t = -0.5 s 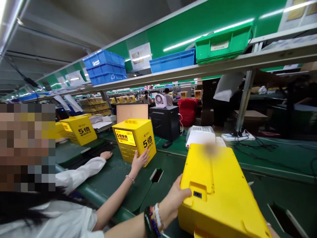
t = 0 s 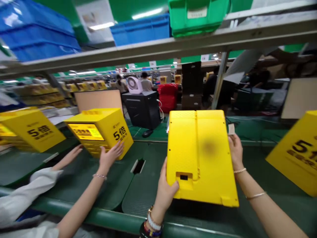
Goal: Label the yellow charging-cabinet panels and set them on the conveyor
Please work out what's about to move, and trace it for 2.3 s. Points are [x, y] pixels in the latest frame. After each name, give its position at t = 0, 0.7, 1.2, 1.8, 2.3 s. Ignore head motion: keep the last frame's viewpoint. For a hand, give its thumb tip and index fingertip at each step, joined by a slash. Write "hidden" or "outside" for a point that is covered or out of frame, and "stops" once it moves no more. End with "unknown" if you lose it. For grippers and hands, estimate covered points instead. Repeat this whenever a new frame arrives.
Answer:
yellow charging cabinet: [200, 156] [199, 149] stops
small white label sticker: [231, 129] [214, 180] [212, 180] [212, 179] [211, 177]
left hand: [176, 178]/[167, 158] [181, 176]/[169, 155] [181, 175]/[169, 155] stops
right hand: [232, 135]/[229, 133] [220, 182]/[221, 178] [217, 183]/[221, 187] [216, 181]/[219, 185] [214, 180]/[218, 183]

